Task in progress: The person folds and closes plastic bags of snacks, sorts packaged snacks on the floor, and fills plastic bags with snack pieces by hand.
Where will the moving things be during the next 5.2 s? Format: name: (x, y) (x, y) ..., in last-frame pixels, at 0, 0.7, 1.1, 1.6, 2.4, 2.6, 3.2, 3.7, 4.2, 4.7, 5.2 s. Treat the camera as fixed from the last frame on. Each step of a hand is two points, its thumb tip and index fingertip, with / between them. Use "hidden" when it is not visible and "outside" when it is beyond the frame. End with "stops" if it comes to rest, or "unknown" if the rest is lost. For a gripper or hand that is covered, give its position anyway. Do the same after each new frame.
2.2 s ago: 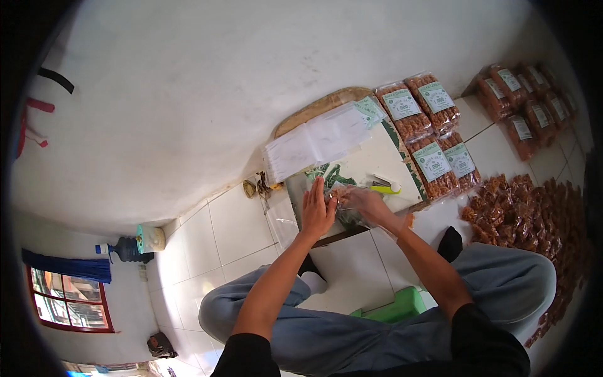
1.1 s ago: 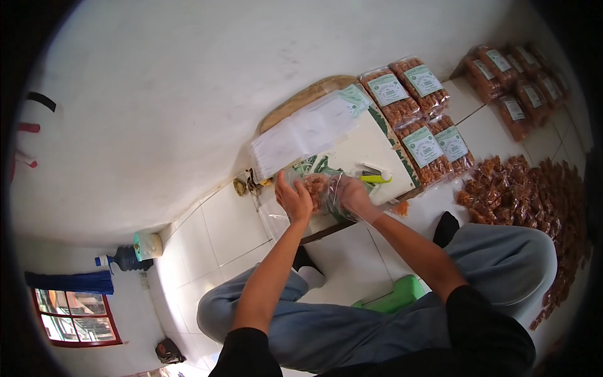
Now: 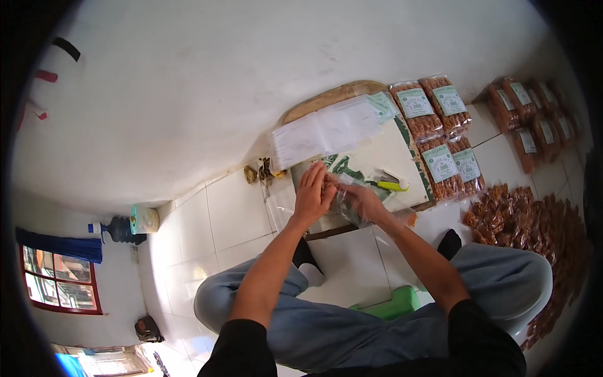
clear plastic bag partly filled with snacks: (343, 194) (342, 196) (342, 196) (335, 199) (330, 200) (330, 200) (330, 198) (330, 198) stops
left hand: (329, 183)/(319, 163) (338, 206)/(321, 168) (343, 208)/(330, 168) (310, 188)/(307, 189) (301, 199)/(301, 199) (304, 199)/(304, 199) (304, 195)/(304, 196) (306, 194)/(305, 198) (317, 187)/(306, 189) (314, 186)/(311, 195) (313, 185)/(311, 197)
right hand: (345, 192)/(338, 185) (347, 198)/(336, 186) (342, 205)/(332, 179) (345, 208)/(331, 192) (337, 212)/(329, 204) (339, 210)/(328, 201) (332, 213)/(333, 209) (329, 215)/(325, 210) (335, 211)/(329, 207) (338, 202)/(333, 193) (334, 199)/(334, 197)

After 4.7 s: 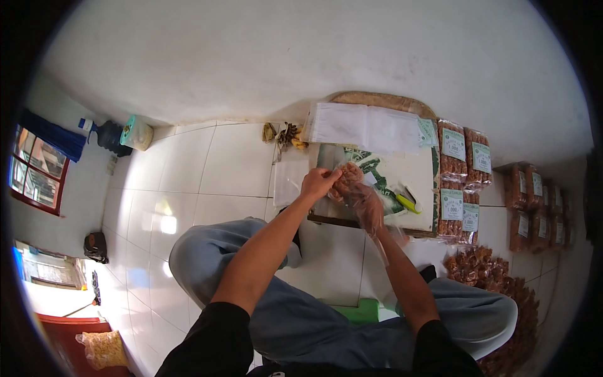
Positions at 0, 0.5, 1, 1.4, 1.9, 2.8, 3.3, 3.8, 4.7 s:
left hand: (341, 172)/(331, 178) (340, 170)/(330, 180) (345, 164)/(333, 173) (345, 165)/(334, 175) (344, 165)/(333, 171) (358, 180)/(353, 157) (336, 211)/(354, 163) (332, 204)/(353, 164) (338, 208)/(354, 165)
right hand: (356, 196)/(355, 186) (353, 192)/(352, 190) (360, 187)/(354, 176) (357, 186)/(358, 181) (358, 187)/(354, 181) (361, 181)/(362, 173) (355, 183)/(352, 181) (357, 212)/(346, 199) (366, 215)/(359, 198)

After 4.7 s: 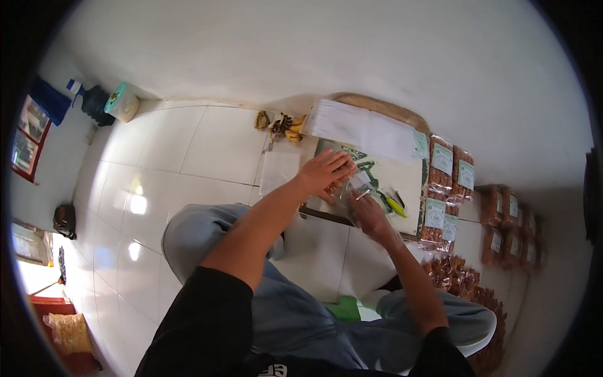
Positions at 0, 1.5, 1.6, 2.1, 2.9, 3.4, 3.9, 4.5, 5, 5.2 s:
handful of small brown snack packets: hidden hidden hidden hidden hidden (437, 267) (424, 266) (435, 232) (415, 207) (408, 207)
left hand: (331, 203)/(354, 163) (336, 152)/(328, 153) (334, 151)/(326, 152) (332, 151)/(326, 154) (327, 150)/(323, 156) (328, 153)/(324, 157) (339, 127)/(331, 125) (418, 225)/(430, 218) (387, 201)/(392, 188) (380, 201)/(381, 184)
right hand: (358, 213)/(353, 196) (440, 276)/(443, 275) (432, 278)/(438, 272) (427, 277)/(432, 272) (414, 277)/(426, 268) (426, 268)/(433, 264) (416, 267)/(421, 261) (424, 251)/(427, 230) (407, 232)/(410, 211) (413, 201)/(410, 199)

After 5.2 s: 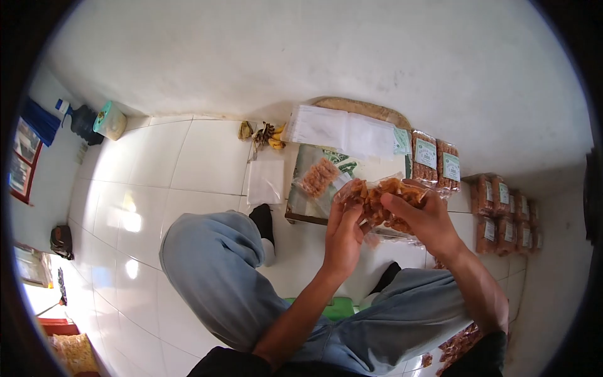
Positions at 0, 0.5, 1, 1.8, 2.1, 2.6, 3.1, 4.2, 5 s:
handful of small brown snack packets: (383, 204) (377, 201) (375, 202) (382, 206) (372, 205) (360, 202) (364, 202) (381, 230) (402, 248)
left hand: (355, 201)/(356, 184) (371, 203)/(354, 184) (373, 208)/(366, 189) (357, 203)/(354, 198) (341, 203)/(351, 193) (363, 200)/(343, 181) (378, 217)/(352, 183) (346, 206)/(354, 200) (408, 245)/(396, 229)
right hand: (385, 198)/(385, 196) (390, 201)/(397, 197) (387, 214)/(387, 197) (384, 204)/(389, 185) (383, 198)/(386, 185) (370, 224)/(380, 168) (371, 234)/(378, 194) (381, 255)/(379, 223) (399, 270)/(413, 235)

